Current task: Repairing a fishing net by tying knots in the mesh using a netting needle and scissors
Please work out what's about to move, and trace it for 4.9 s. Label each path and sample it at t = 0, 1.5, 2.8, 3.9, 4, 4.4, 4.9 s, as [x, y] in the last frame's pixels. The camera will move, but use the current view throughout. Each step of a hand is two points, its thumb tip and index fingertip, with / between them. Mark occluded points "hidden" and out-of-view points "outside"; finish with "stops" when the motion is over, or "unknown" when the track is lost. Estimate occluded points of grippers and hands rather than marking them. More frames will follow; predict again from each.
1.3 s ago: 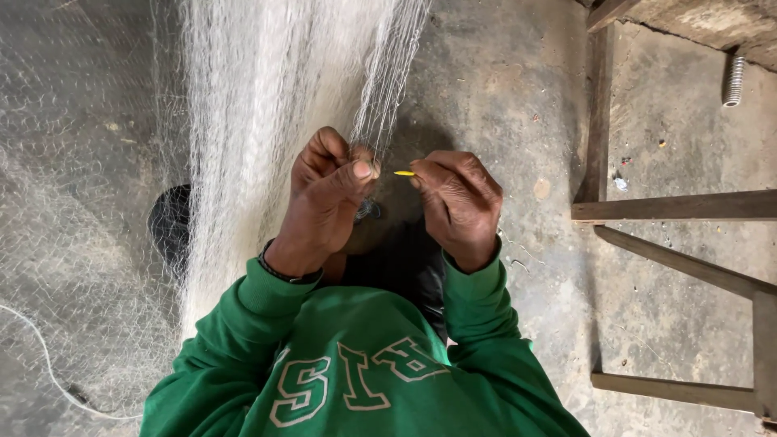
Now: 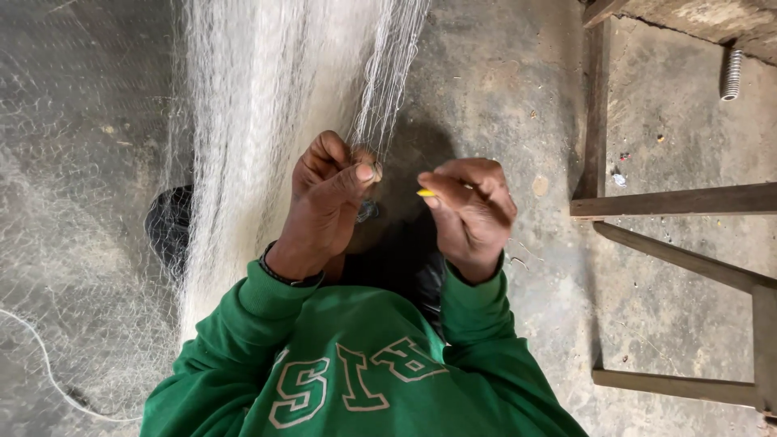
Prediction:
yellow netting needle: [431, 193] [451, 217] [400, 196] [393, 195] [385, 185] [386, 191] [370, 196]
left hand: [370, 169]/[343, 162] [377, 175]/[351, 167] [355, 167]/[327, 167] [357, 169]/[333, 166] [356, 170]/[331, 169] [358, 172]/[332, 176] [369, 174]/[342, 177]
right hand: [431, 197]/[423, 182] [462, 223]/[451, 202] [393, 195]/[398, 191] [378, 193]/[390, 194] [382, 182]/[394, 186] [385, 183]/[394, 190] [364, 196]/[365, 188]

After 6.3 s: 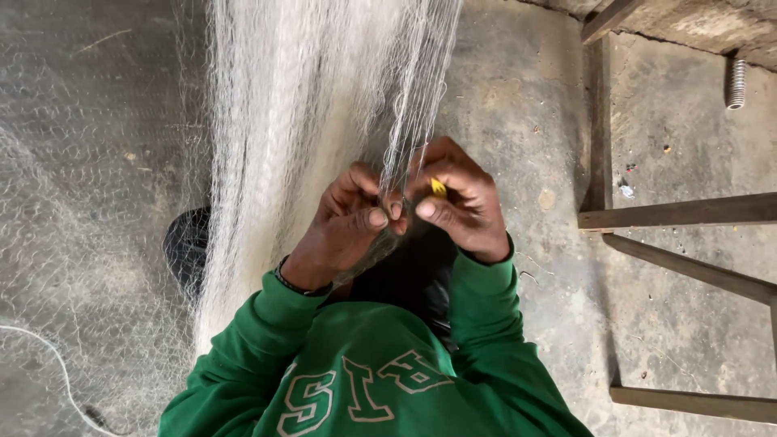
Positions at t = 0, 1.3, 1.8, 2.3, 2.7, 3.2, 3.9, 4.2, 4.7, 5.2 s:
yellow netting needle: [438, 188] [451, 190] [448, 181] [444, 198] [622, 311] [478, 243] [407, 198] [398, 211] [383, 205] [397, 350]
white fishing net: [291, 127] [287, 120] [286, 120] [283, 121] [276, 124] [279, 127] [276, 129] [275, 132] [262, 135] [260, 124]
left hand: [383, 216]/[374, 190] [372, 217]/[361, 195] [380, 229]/[367, 207] [382, 238]/[380, 208] [355, 210]/[361, 194] [374, 217]/[365, 192] [401, 231]/[368, 194] [390, 218]/[371, 198] [375, 190]/[379, 197] [322, 173]/[345, 176]
right hand: [426, 207]/[415, 183] [470, 188]/[474, 163] [460, 182]/[473, 169] [435, 206]/[434, 187] [630, 293]/[618, 305] [460, 251]/[443, 231] [404, 196]/[408, 196] [394, 208]/[405, 208] [380, 217]/[383, 207] [410, 345]/[390, 349]

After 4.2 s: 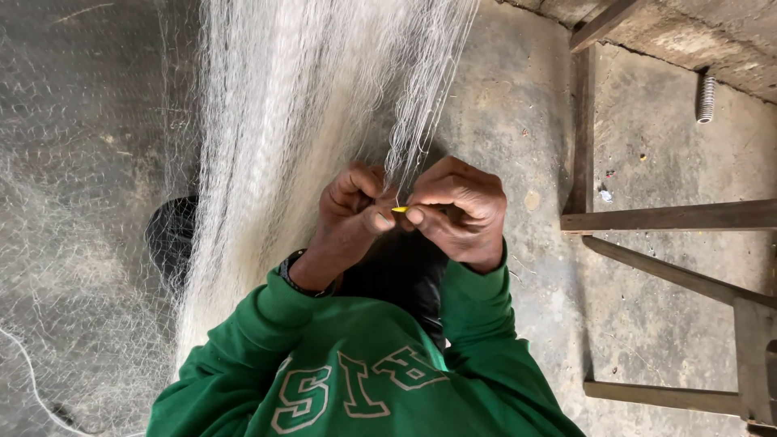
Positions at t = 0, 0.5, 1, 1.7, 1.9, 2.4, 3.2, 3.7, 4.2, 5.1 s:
yellow netting needle: [403, 210] [392, 203] [404, 349] [377, 396] [370, 375] [372, 350] [373, 320] [380, 248] [389, 169] [408, 192]
white fishing net: [279, 124] [265, 126] [265, 115] [263, 115] [265, 120] [263, 124] [263, 124] [256, 128] [260, 129] [266, 134]
left hand: [393, 216]/[374, 195] [380, 188]/[383, 195] [328, 168]/[350, 173] [369, 194]/[347, 181] [353, 207]/[338, 181] [354, 211]/[342, 190] [333, 192]/[353, 171] [359, 223]/[363, 169] [355, 191]/[382, 179] [324, 180]/[346, 171]
right hand: [400, 207]/[410, 207] [390, 215]/[392, 206] [417, 345]/[396, 348] [396, 379]/[367, 385] [382, 364]/[367, 368] [376, 345]/[368, 345] [379, 319]/[380, 313] [404, 178]/[379, 161] [392, 174]/[385, 159] [427, 281]/[420, 288]

